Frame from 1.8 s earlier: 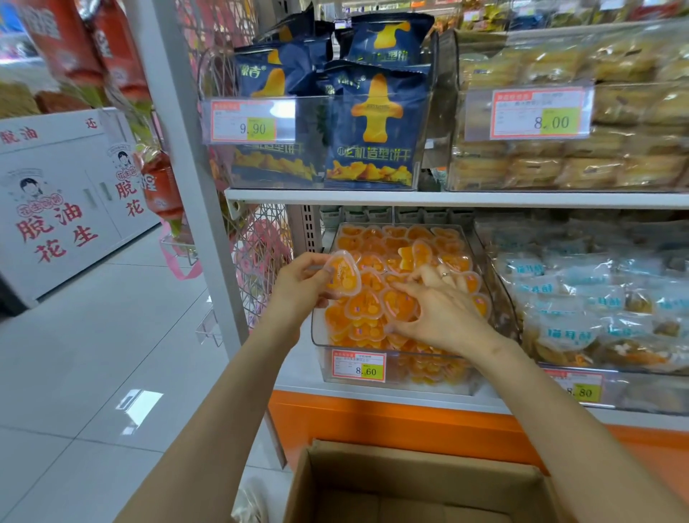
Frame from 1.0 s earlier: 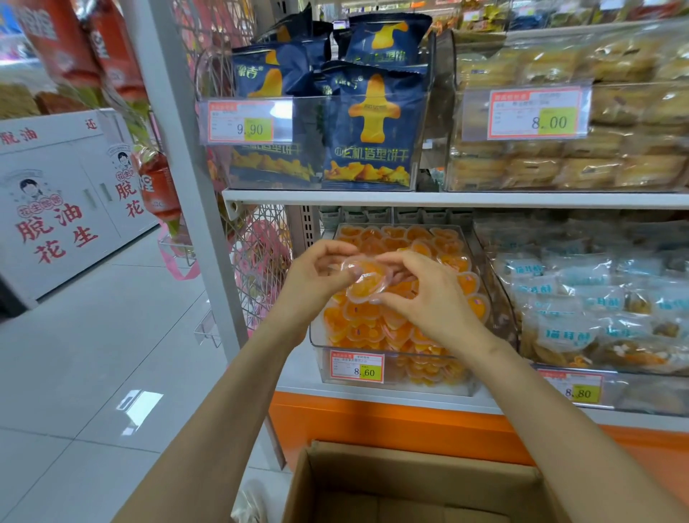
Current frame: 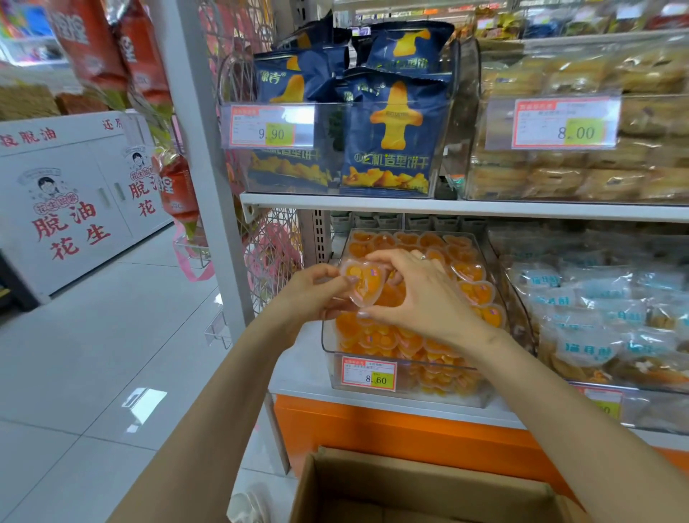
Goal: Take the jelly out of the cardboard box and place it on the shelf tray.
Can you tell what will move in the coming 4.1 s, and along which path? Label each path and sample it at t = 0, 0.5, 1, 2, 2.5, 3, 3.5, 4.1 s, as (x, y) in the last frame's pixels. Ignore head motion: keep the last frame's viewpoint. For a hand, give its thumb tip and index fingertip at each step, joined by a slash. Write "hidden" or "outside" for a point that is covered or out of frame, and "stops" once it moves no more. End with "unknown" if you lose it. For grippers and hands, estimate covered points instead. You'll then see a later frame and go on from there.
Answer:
orange heart-shaped jelly cup: (364, 281) (343, 301) (347, 308) (373, 314) (377, 291) hidden hidden hidden
orange heart-shaped jelly cup: (434, 257) (434, 257) (434, 257) (434, 257) (436, 258) (396, 238) (370, 230) (363, 231)
left hand: (357, 277)/(355, 280) (314, 292)/(319, 274) (337, 325)/(340, 292) (379, 338)/(370, 298) (384, 289)/(382, 271) (358, 285)/(350, 267) stops
right hand: (355, 310)/(361, 253) (330, 314)/(340, 282) (333, 322)/(344, 283) (403, 331)/(405, 288) (430, 266)/(418, 236) (392, 230)/(389, 224) (372, 227)/(371, 224) (373, 242)/(371, 236)

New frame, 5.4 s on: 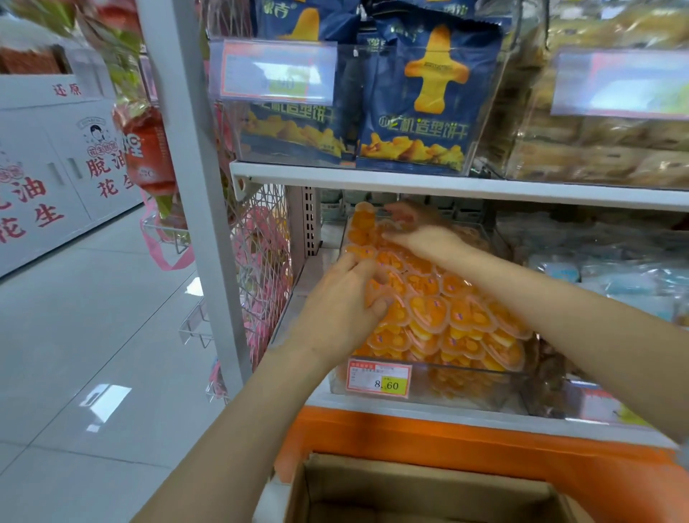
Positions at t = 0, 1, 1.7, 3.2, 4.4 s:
handful of orange jelly cups: hidden outside outside (426, 273) (394, 251)
handful of orange jelly cups: hidden outside outside (503, 264) (434, 255)
left hand: (393, 292)/(388, 274) outside outside (458, 301)/(449, 242) (432, 262)/(396, 236)
right hand: (379, 233)/(384, 206) outside outside (494, 270)/(486, 238) (420, 267)/(423, 230)

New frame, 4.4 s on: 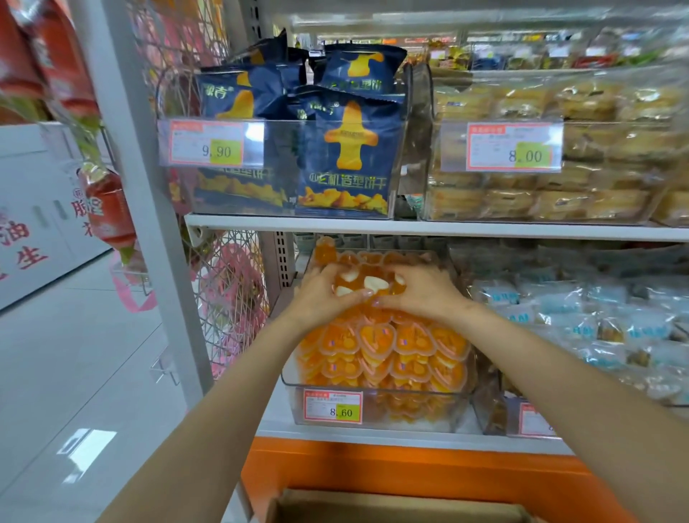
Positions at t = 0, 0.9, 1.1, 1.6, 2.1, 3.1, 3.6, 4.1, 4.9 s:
handful of orange jelly cups: (347, 284) (341, 269) stops
handful of orange jelly cups: (385, 286) (389, 275) (392, 264) stops
handful of orange jelly cups: hidden hidden hidden hidden hidden outside outside (373, 376) (356, 297)
handful of orange jelly cups: hidden hidden hidden hidden outside outside outside (458, 381) (427, 296)
left hand: (376, 294)/(350, 270) (340, 274)/(321, 246) (352, 281)/(318, 248) (379, 371)/(381, 346) outside outside outside/(396, 514) (390, 376)/(401, 343) (353, 274)/(354, 270)
right hand: (371, 298)/(375, 263) (370, 292)/(382, 251) (377, 279)/(392, 242) (425, 363)/(413, 342) outside outside outside (445, 384)/(425, 343) (440, 300)/(433, 273)

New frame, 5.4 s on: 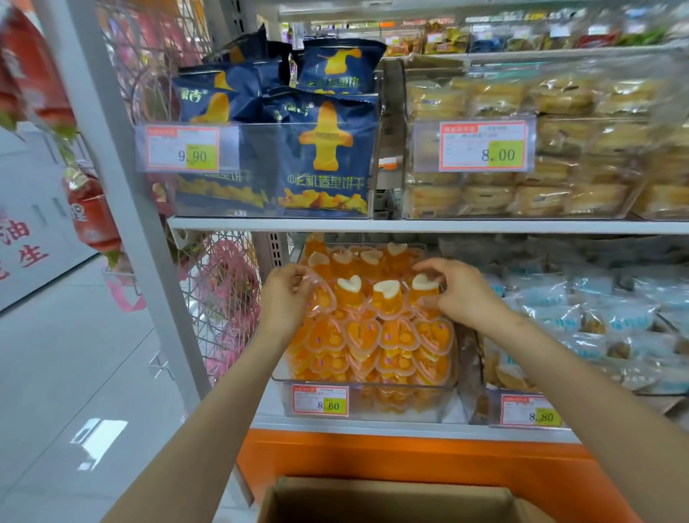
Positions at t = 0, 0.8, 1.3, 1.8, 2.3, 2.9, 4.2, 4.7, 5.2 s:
handful of orange jelly cups: (332, 293) (330, 292) (335, 285) (344, 277) stops
handful of orange jelly cups: (408, 292) (398, 291) (401, 274) (403, 269) stops
handful of orange jelly cups: outside outside outside outside outside outside outside (394, 498) (352, 300)
handful of orange jelly cups: outside outside outside outside outside outside outside (468, 516) (408, 308)
left hand: (315, 276)/(315, 276) (320, 310)/(315, 311) (340, 299)/(315, 270) (355, 283)/(313, 256) (353, 284)/(314, 259) outside/(391, 488) outside (403, 505)/(407, 447) (371, 308)/(352, 278)
right hand: (416, 298)/(412, 264) (386, 299)/(393, 270) (400, 279)/(410, 256) (396, 276)/(417, 259) (405, 274)/(426, 253) (412, 494)/(400, 452) outside (436, 496)/(421, 446) (384, 297)/(385, 274)

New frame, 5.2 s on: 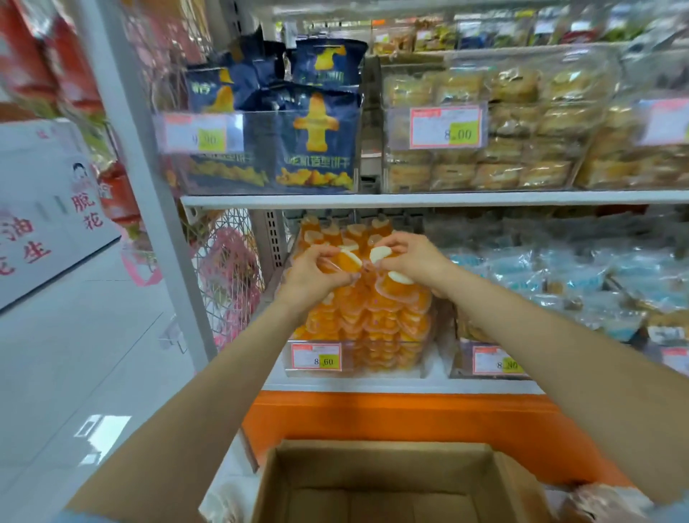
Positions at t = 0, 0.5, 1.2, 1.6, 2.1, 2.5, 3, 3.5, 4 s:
handful of orange jelly cups: (341, 262) (344, 260) (335, 262) (328, 263) (318, 266) (339, 271) (340, 267) (328, 269) (328, 269)
handful of orange jelly cups: (390, 272) (395, 264) (396, 265) (386, 260) (414, 266) (396, 266) (398, 263) (393, 259) (393, 259)
left hand: (359, 273)/(342, 249) (352, 263)/(338, 247) (337, 275)/(307, 244) (322, 261)/(309, 244) (321, 275)/(307, 245) (349, 278)/(337, 248) (349, 270)/(338, 247) (397, 431)/(397, 408) outside
right hand: (370, 266)/(371, 247) (381, 258)/(387, 241) (400, 279)/(397, 245) (369, 260)/(379, 246) (349, 268)/(356, 264) (398, 259)/(406, 239) (397, 255)/(430, 243) (411, 389)/(409, 374) outside

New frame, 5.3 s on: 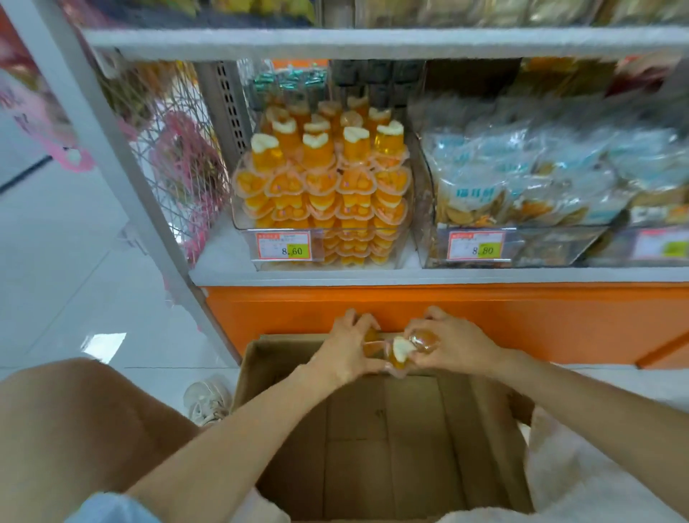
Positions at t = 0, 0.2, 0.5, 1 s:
orange heart-shaped jelly cup: (372, 344) (371, 271) (316, 128) (281, 118)
pair of orange jelly cups: (410, 347) (430, 281) (380, 115) (340, 115)
left hand: (392, 362)/(380, 324) (396, 298)/(381, 261) (348, 179)/(324, 159) (320, 171)/(303, 150)
right hand: (404, 355)/(400, 337) (417, 300)/(413, 278) (368, 169)/(367, 150) (353, 162)/(352, 141)

